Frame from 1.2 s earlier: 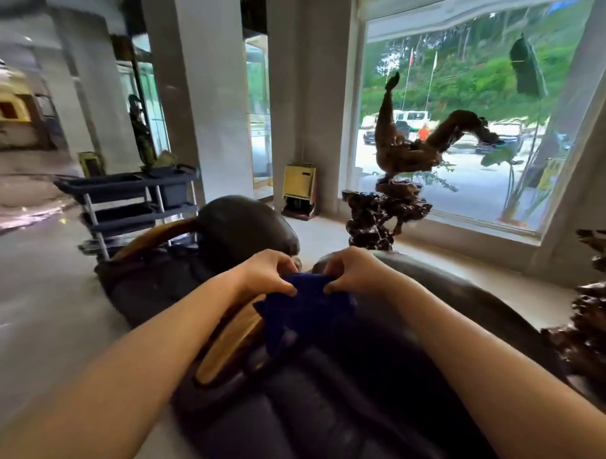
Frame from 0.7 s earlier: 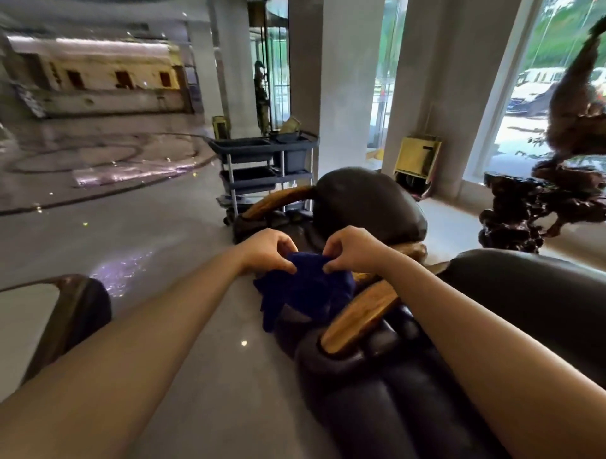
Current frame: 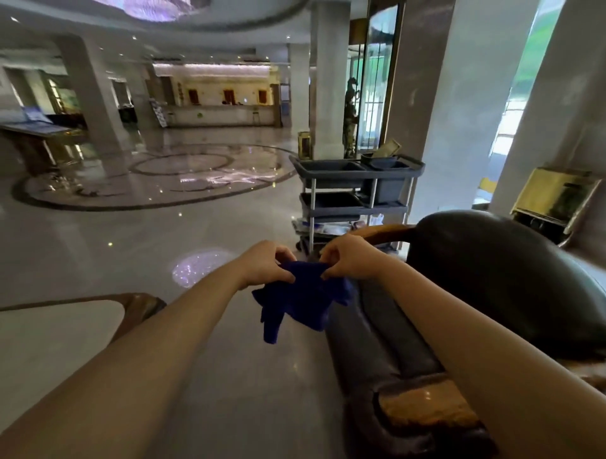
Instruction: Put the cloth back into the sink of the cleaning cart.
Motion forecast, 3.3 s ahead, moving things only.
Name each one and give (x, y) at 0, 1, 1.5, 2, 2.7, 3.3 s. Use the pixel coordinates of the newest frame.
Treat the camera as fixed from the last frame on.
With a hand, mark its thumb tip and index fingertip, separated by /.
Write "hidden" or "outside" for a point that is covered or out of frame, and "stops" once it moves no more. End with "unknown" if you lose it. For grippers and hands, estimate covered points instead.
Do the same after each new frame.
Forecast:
dark blue cloth: (301, 295) (266, 177) (258, 163) (268, 145) (305, 135) (315, 154)
left hand: (294, 279)/(299, 264) (264, 168)/(267, 166) (253, 152)/(255, 150) (266, 134)/(268, 132) (305, 126)/(306, 124) (317, 149)/(318, 149)
right hand: (323, 277)/(321, 268) (277, 169)/(275, 168) (264, 154)/(263, 153) (275, 135)/(274, 134) (311, 126)/(311, 126) (320, 152)/(321, 151)

